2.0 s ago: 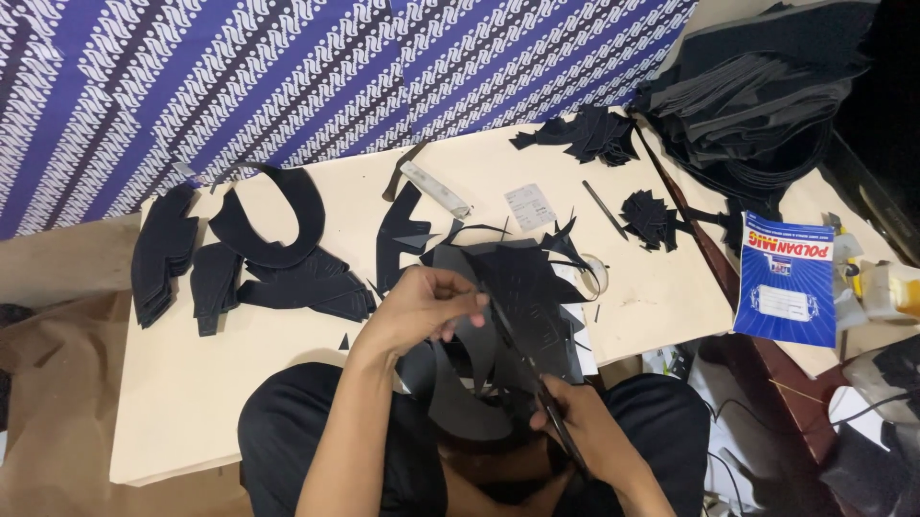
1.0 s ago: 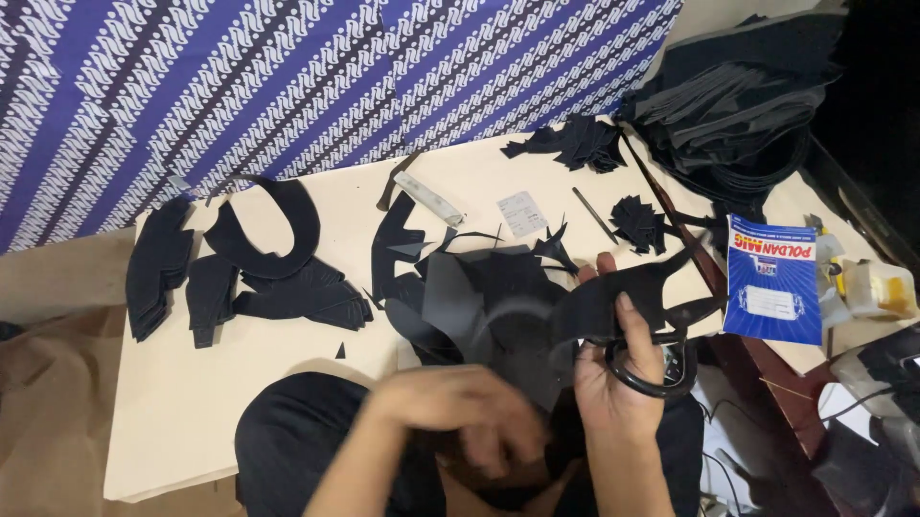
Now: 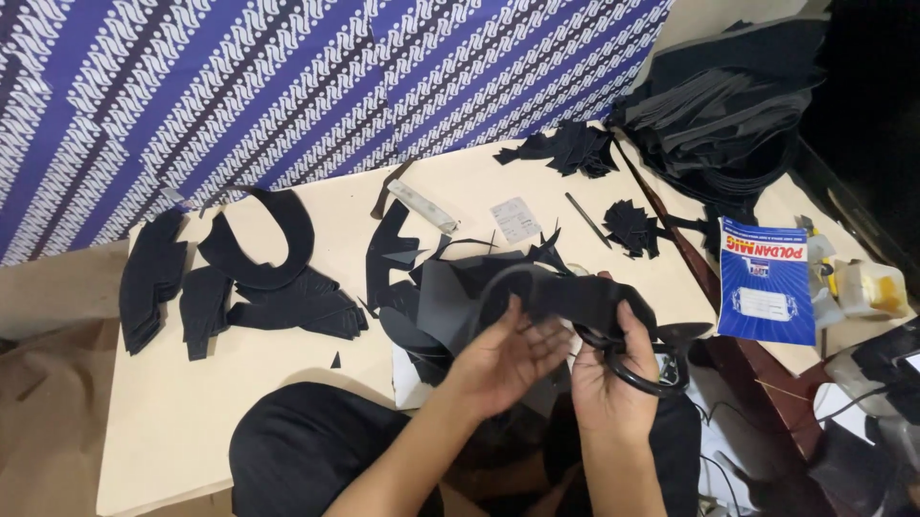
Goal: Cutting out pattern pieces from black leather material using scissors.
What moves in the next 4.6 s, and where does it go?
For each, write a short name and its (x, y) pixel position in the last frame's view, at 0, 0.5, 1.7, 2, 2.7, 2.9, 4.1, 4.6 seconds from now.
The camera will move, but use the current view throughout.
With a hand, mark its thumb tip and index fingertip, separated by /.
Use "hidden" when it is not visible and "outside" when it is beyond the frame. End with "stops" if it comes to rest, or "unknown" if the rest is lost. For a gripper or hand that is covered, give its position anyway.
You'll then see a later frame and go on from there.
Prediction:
large black scissors: (647, 349) (611, 331) (667, 295) (659, 293) (623, 322) (614, 331) (550, 276) (552, 267)
U-shaped black leather piece: (561, 294) (486, 319) (490, 353) (475, 340) (231, 202) (320, 224) stops
black leather sheet with traced outlines: (467, 294) (467, 294) (467, 294) (467, 294) (467, 294) (467, 294) (498, 282) (499, 289)
left hand: (513, 298)/(530, 325) (472, 277)/(490, 278) (450, 350)/(464, 316) (444, 337)/(455, 319) (266, 194)/(218, 178) (354, 250)/(354, 246) (505, 350)/(499, 320) (498, 317)/(498, 310)
right hand: (625, 307)/(617, 285) (546, 332)/(545, 311) (596, 290)/(624, 298) (610, 288)/(617, 289) (585, 321)/(591, 324) (577, 341)/(583, 339) (513, 312)/(550, 307) (536, 299)/(553, 290)

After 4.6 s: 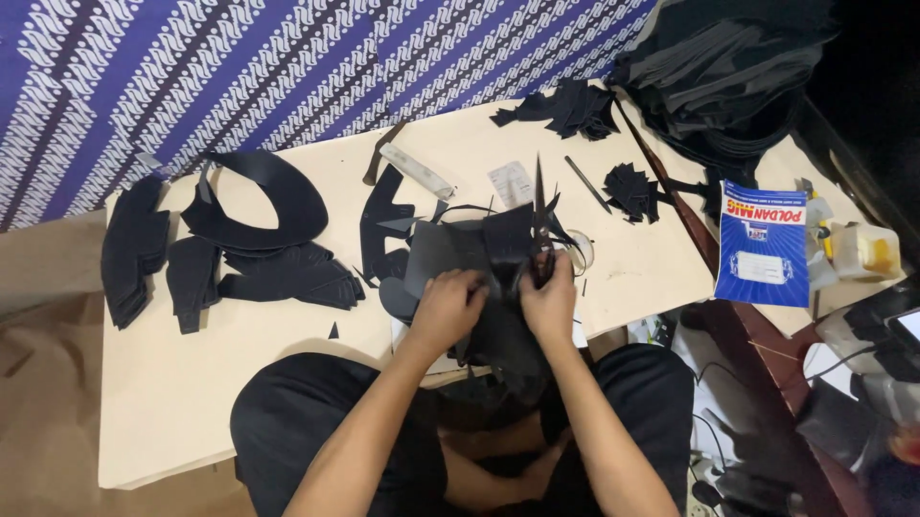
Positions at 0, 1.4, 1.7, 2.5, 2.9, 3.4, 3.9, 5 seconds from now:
large black scissors: (540, 237) (601, 243) (630, 218) (505, 341) (498, 343) (542, 305) (547, 279) (676, 252)
black leather sheet with traced outlines: (482, 266) (506, 278) (496, 258) (465, 276) (474, 281) (467, 278) (482, 280) (563, 241)
jagged black leather offcut: hidden (569, 226) (585, 193) (491, 203) (492, 200) (497, 202) (480, 201) (482, 168)
left hand: (486, 290)/(485, 282) (465, 293)/(427, 259) (475, 325)/(447, 307) (419, 282)/(434, 271) (429, 315)/(444, 271) (389, 230)/(396, 243) (467, 330)/(433, 293) (476, 230)/(482, 215)
right hand: (524, 270)/(541, 260) (551, 251)/(579, 247) (567, 223)/(594, 223) (500, 358)/(488, 364) (498, 363)/(487, 369) (534, 313)/(527, 318) (511, 314)/(544, 310) (580, 252)/(616, 259)

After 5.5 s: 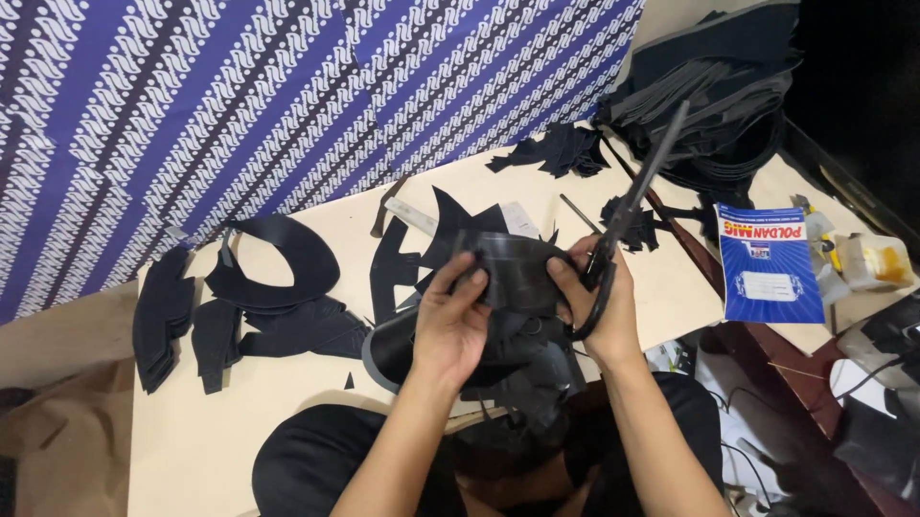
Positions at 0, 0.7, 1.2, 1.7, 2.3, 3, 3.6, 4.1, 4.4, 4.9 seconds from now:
large black scissors: (614, 237) (528, 362) (526, 362) (529, 363) (530, 372) (534, 380) (541, 378) stops
black leather sheet with traced outlines: (510, 280) (489, 269) (485, 273) (489, 274) (497, 282) (484, 293) (489, 294) (491, 286) stops
left hand: (483, 276)/(473, 261) (491, 280)/(483, 253) (494, 285)/(482, 258) (495, 287)/(486, 257) (494, 292)/(483, 252) (496, 322)/(493, 266) (503, 318)/(496, 261) (499, 304)/(494, 260) (497, 302)/(487, 258) (505, 302)/(489, 259)
right hand: (551, 261)/(571, 254) (512, 375)/(501, 370) (515, 381)/(504, 331) (517, 383)/(506, 391) (529, 391)/(517, 430) (541, 408)/(532, 421) (537, 401)/(545, 427) (550, 381)/(525, 413) (545, 382)/(524, 408) (537, 384)/(520, 411)

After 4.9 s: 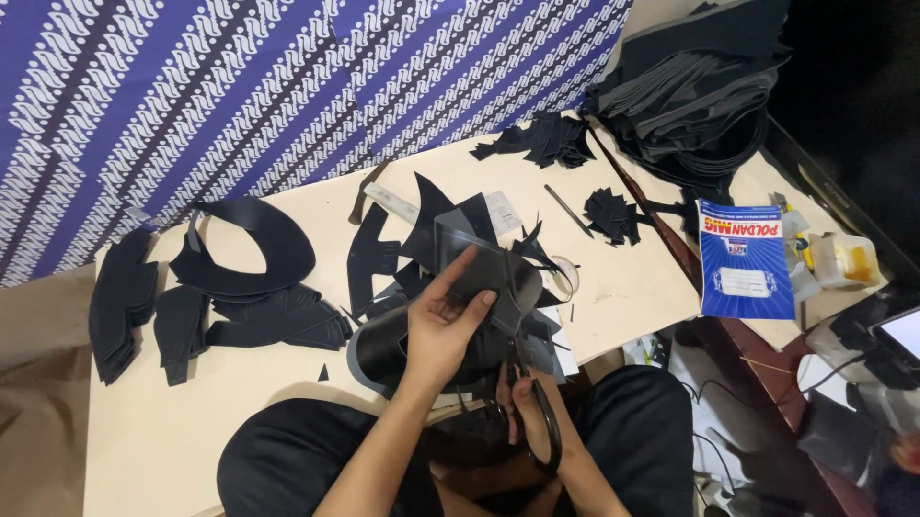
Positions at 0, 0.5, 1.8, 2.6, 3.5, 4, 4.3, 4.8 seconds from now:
large black scissors: (522, 371) (512, 377) (515, 373) (517, 364) (518, 360) (521, 363) (530, 346) (533, 350)
black leather sheet with traced outlines: (476, 276) (478, 276) (461, 281) (470, 286) (457, 268) (469, 275) (485, 280) (485, 277)
left hand: (488, 295)/(473, 251) (492, 294)/(474, 251) (483, 298)/(479, 257) (496, 316)/(482, 244) (485, 297)/(455, 243) (477, 297)/(453, 239) (495, 313)/(483, 253) (499, 317)/(457, 238)
right hand: (518, 380)/(500, 406) (495, 370)/(492, 397) (505, 394)/(503, 409) (503, 375)/(497, 391) (504, 372)/(499, 387) (507, 375)/(509, 399) (523, 357)/(509, 374) (517, 365)/(520, 397)

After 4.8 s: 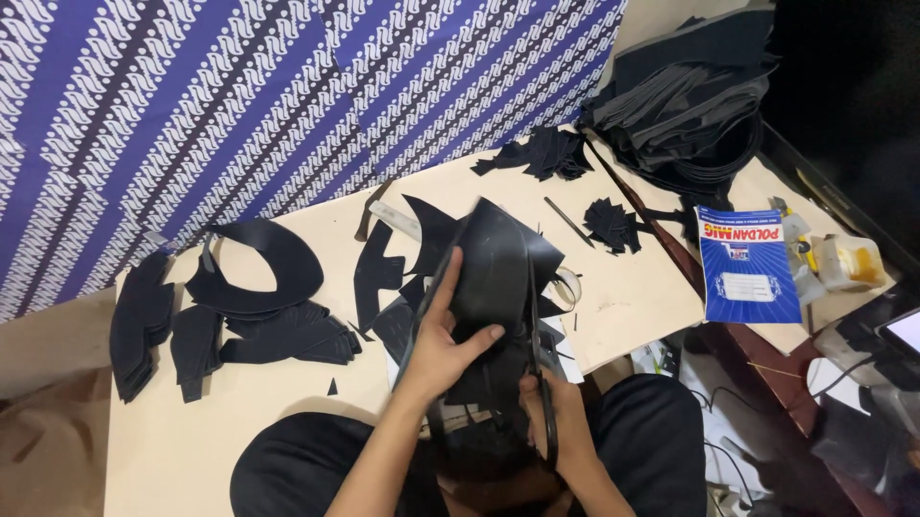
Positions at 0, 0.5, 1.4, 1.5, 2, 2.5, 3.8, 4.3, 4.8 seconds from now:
large black scissors: (538, 359) (539, 340) (553, 360) (555, 361) (553, 361) (544, 388) (528, 399) (526, 403) (519, 395)
black leather sheet with traced outlines: (486, 287) (483, 268) (477, 271) (476, 272) (481, 278) (468, 275) (479, 301) (470, 295) (467, 300)
left hand: (500, 326)/(458, 251) (484, 311)/(461, 260) (454, 319)/(454, 254) (447, 322)/(451, 253) (447, 332)/(458, 263) (417, 279)/(397, 235) (453, 321)/(417, 230) (439, 304)/(409, 232) (450, 303)/(427, 237)
right hand: (522, 374)/(526, 407) (531, 356)/(516, 379) (547, 378)/(534, 410) (553, 377)/(527, 393) (549, 376)/(532, 400) (536, 413)/(544, 434) (531, 430)/(517, 436) (524, 442)/(538, 458) (514, 428)/(522, 445)

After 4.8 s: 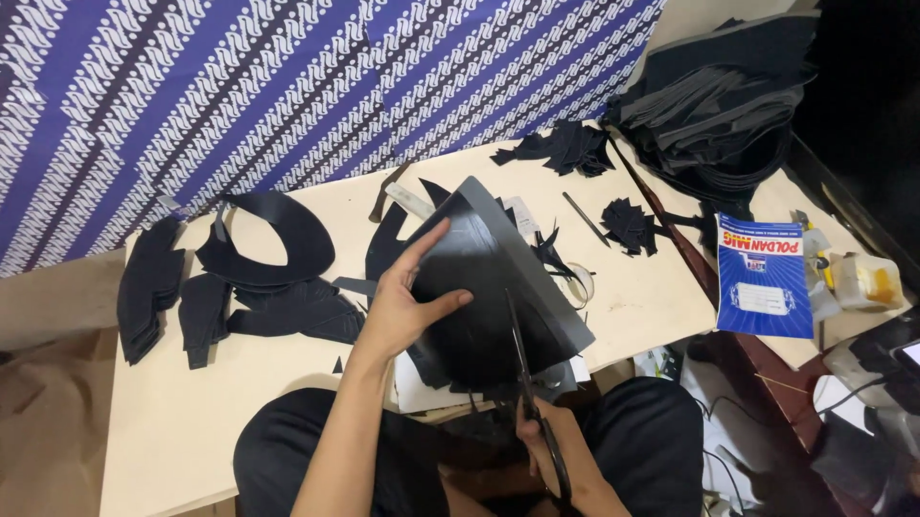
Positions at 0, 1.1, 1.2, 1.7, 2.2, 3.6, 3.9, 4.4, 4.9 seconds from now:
large black scissors: (528, 389) (527, 386) (531, 381) (526, 387) (529, 406) (527, 410) (526, 407) (523, 393) (525, 392)
black leather sheet with traced outlines: (486, 290) (483, 307) (487, 320) (476, 310) (468, 275) (492, 304) (494, 312) (498, 307) (504, 304)
left hand: (468, 292)/(449, 223) (483, 326)/(480, 242) (492, 332)/(489, 251) (489, 332)/(481, 243) (460, 306)/(462, 239) (472, 338)/(502, 268) (469, 316)/(488, 263) (479, 324)/(496, 267) (483, 329)/(500, 267)
right hand: (522, 422)/(526, 439) (523, 416)/(517, 428) (527, 406)/(504, 362) (515, 403)/(519, 424) (551, 432)/(521, 441) (529, 433)/(536, 448) (525, 433)/(536, 451) (537, 414)/(520, 438) (537, 405)/(501, 429)

